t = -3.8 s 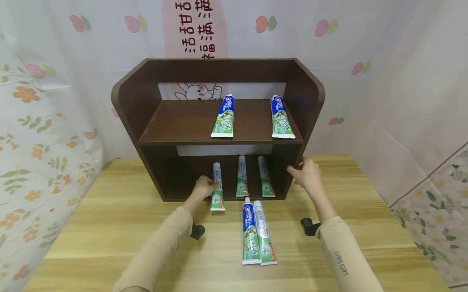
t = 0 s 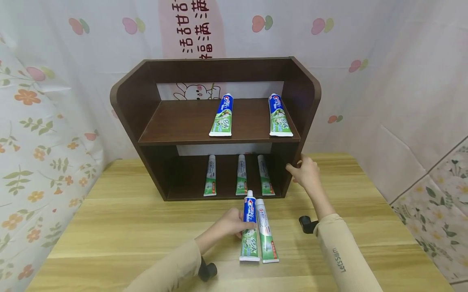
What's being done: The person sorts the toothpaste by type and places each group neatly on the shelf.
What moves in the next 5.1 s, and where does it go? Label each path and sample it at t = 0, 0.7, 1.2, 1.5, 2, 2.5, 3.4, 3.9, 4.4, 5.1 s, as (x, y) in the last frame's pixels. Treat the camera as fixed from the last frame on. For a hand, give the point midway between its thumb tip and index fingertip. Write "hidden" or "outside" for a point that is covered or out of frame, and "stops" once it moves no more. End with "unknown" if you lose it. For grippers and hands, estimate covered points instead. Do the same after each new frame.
blue and green Crest toothpaste tube: (249, 227) (238, 220) (226, 212) (222, 203) (212, 189) (198, 167) (183, 130) (178, 121) (174, 118) (175, 117)
left hand: (256, 228) (242, 218) (230, 211) (226, 203) (214, 187) (200, 167) (185, 129) (179, 118) (174, 116) (177, 115)

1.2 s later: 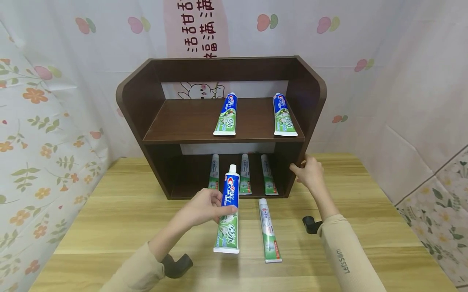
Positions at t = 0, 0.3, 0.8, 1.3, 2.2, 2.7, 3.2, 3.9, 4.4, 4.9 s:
blue and green Crest toothpaste tube: (230, 211) (226, 203) (216, 188) (202, 166) (187, 129) (182, 120) (178, 117) stops
left hand: (233, 211) (229, 202) (218, 187) (205, 166) (189, 128) (183, 117) (179, 115) (181, 114) (194, 135) (224, 177)

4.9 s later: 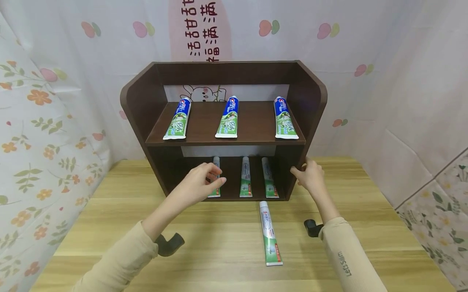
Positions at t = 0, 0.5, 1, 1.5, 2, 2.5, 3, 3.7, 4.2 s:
left hand: (226, 179) (254, 213) (263, 220) (266, 222) (270, 227) (274, 231) (276, 232) (273, 232) (267, 229)

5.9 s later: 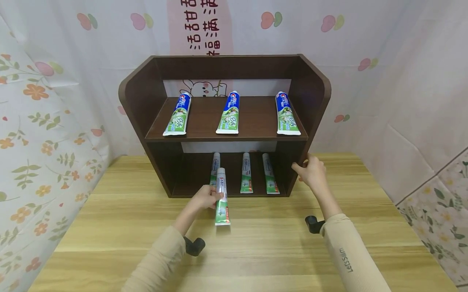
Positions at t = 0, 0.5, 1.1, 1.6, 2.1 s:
white and green toothpaste tube: (222, 197) (205, 187) (193, 176) stops
left hand: (224, 196) (207, 184) (194, 175) stops

